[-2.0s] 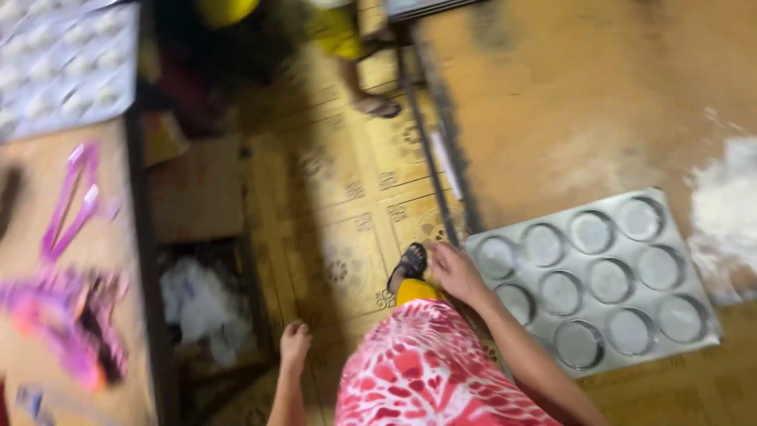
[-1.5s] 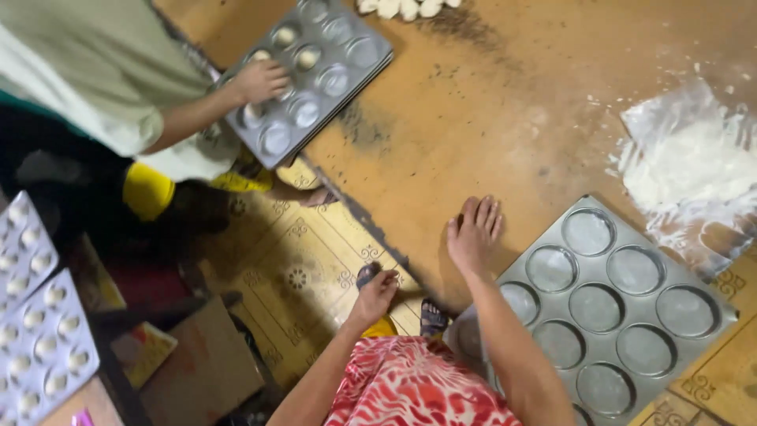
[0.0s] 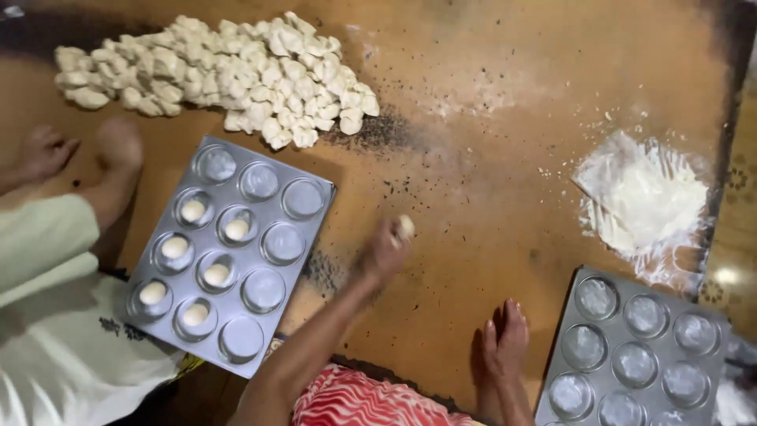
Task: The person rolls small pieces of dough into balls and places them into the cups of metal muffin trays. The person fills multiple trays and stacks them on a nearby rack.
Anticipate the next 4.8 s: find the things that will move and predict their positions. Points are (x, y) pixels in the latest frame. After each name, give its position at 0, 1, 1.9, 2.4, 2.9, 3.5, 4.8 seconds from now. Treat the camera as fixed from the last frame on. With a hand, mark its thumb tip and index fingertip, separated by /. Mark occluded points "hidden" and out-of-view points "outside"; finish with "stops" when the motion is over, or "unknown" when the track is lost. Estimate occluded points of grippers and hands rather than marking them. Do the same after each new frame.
small dough ball: (405, 227) hidden hidden hidden hidden hidden (598, 302)
left hand: (399, 230)/(391, 224) (401, 339)/(405, 324) (434, 280)/(426, 268) (461, 244)/(453, 227) (475, 228)/(473, 210) (473, 231)/(475, 221) (501, 285)/(495, 272)
right hand: (482, 325)/(496, 302) (477, 372)/(481, 360) (500, 313)/(502, 307) (513, 270)/(515, 267) (520, 244)/(518, 242) (515, 233)/(515, 230) (533, 307)/(536, 299)

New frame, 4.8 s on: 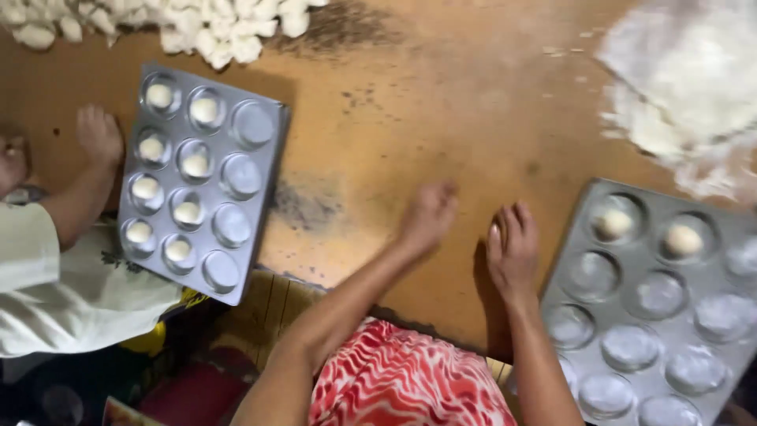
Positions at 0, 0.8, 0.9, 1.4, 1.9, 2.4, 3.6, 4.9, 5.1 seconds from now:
small dough ball: hidden (415, 173) (417, 187) hidden hidden hidden hidden (600, 261) (595, 267)
left hand: (463, 201)/(460, 186) (389, 181)/(385, 164) (393, 206)/(392, 190) (363, 275)/(360, 257) (379, 232)/(376, 217) (378, 196)/(371, 181) (448, 123)/(450, 105) (603, 309)/(608, 271) (495, 269)/(500, 250)
right hand: (504, 226)/(509, 215) (455, 193)/(475, 167) (439, 213)/(457, 188) (459, 329)/(469, 328) (468, 279)/(469, 272) (459, 231)/(461, 227) (507, 124)/(506, 120) outside (656, 248)/(681, 236)

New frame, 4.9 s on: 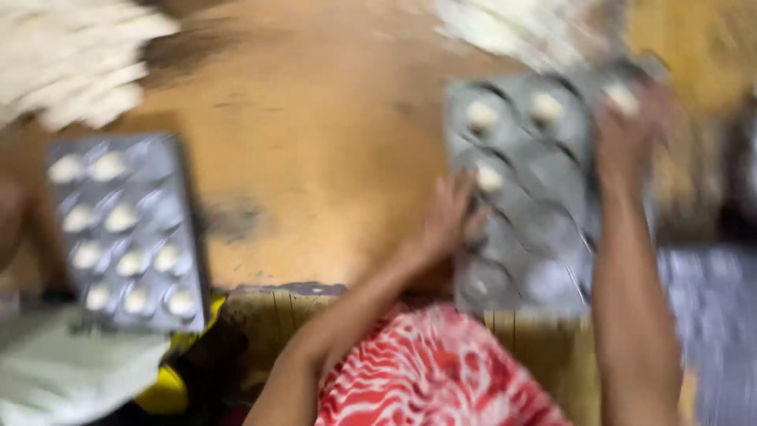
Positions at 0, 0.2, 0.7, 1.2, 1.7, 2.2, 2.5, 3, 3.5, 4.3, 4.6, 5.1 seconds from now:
small dough ball: hidden hidden hidden (151, 26) (323, 267) hidden hidden hidden hidden hidden hidden (574, 186)
left hand: (476, 218)/(465, 183) (369, 216)/(367, 198) (110, 25)/(82, 11) (145, 28)/(126, 18) (310, 281)/(297, 256) (270, 255)/(254, 231) (267, 242)/(267, 228) (261, 184)/(258, 173) (268, 140)/(251, 124) (294, 96)/(288, 85) (308, 164)/(312, 145) (581, 192)/(582, 171)
right hand: (598, 116)/(609, 104) (478, 145)/(496, 127) (296, 139)/(294, 118) (301, 131)/(301, 107) (314, 251)/(310, 240) (346, 245)/(348, 235) (352, 239)/(354, 236) (351, 189)/(348, 186) (339, 142)/(334, 142) (335, 90)/(330, 86) (367, 142)/(364, 136) (639, 188)/(653, 172)

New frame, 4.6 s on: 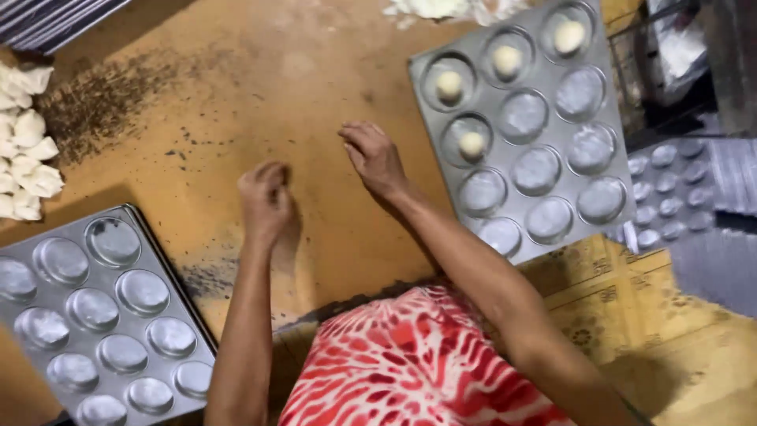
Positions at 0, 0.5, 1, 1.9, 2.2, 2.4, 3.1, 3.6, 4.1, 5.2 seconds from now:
small dough ball: hidden hidden hidden (225, 182) (317, 271) hidden hidden hidden hidden hidden
left hand: (295, 185)/(291, 164) (563, 115)/(557, 95) (346, 225)/(339, 212) (144, 214)/(127, 203) (292, 305)/(281, 280) (277, 313)/(267, 290) (265, 246)/(245, 235) (254, 240)/(238, 229) (247, 205)/(227, 188) (248, 119)/(232, 107)
right hand: (348, 140)/(344, 136) (614, 92)/(623, 73) (379, 192)/(373, 183) (275, 167)/(264, 134) (313, 262)/(297, 248) (386, 251)/(380, 241) (343, 209)/(341, 205) (341, 196)/(338, 191) (319, 173)/(315, 171) (291, 99)/(283, 96)

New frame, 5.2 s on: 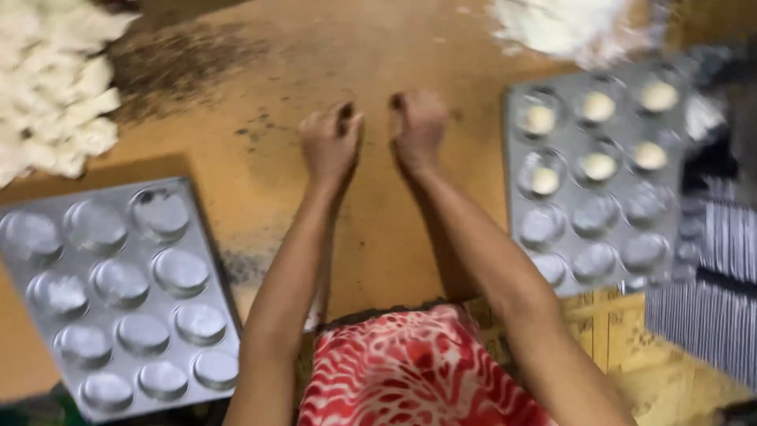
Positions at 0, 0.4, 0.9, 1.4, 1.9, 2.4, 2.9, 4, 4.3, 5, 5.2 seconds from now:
small dough ball: hidden (392, 190) (548, 233) stops
small dough ball: hidden (488, 195) (591, 218) stops
left hand: (357, 123)/(347, 109) (441, 205)/(432, 189) (588, 269)/(583, 232) (267, 195)/(268, 191) (43, 109)/(27, 113) (305, 254)/(303, 241) (336, 314)/(328, 297) (343, 236)/(325, 222) (335, 189)/(321, 175) (339, 158)/(335, 144) (361, 125)/(353, 112)
right hand: (403, 113)/(400, 109) (548, 209)/(547, 196) (624, 244)/(640, 227) (373, 185)/(371, 159) (344, 163)/(344, 135) (360, 223)/(354, 197) (443, 304)/(449, 292) (427, 224)/(427, 221) (415, 179)/(415, 177) (389, 136)/(390, 136) (396, 113)/(393, 111)

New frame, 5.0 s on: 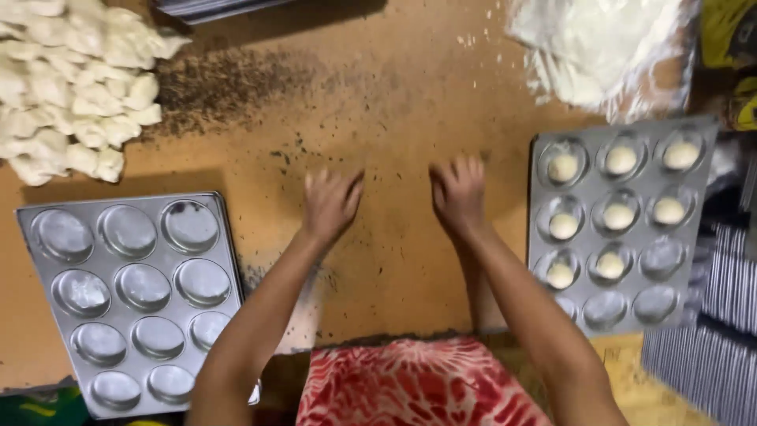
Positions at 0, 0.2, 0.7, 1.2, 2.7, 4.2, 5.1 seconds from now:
small dough ball: hidden hidden (550, 300) (616, 375) (559, 361) hidden hidden
small dough ball: hidden hidden (544, 240) (673, 271) (667, 260) stops
left hand: (373, 186)/(370, 171) (399, 157)/(393, 145) (511, 284)/(504, 262) (581, 362)/(583, 328) (390, 302)/(384, 275) (367, 247)/(357, 228) (368, 173)/(365, 156)
right hand: (426, 171)/(427, 171) (434, 149)/(432, 146) (598, 271)/(602, 254) (693, 298)/(702, 286) (419, 274)/(415, 258) (453, 236)/(453, 234) (427, 147)/(426, 148)

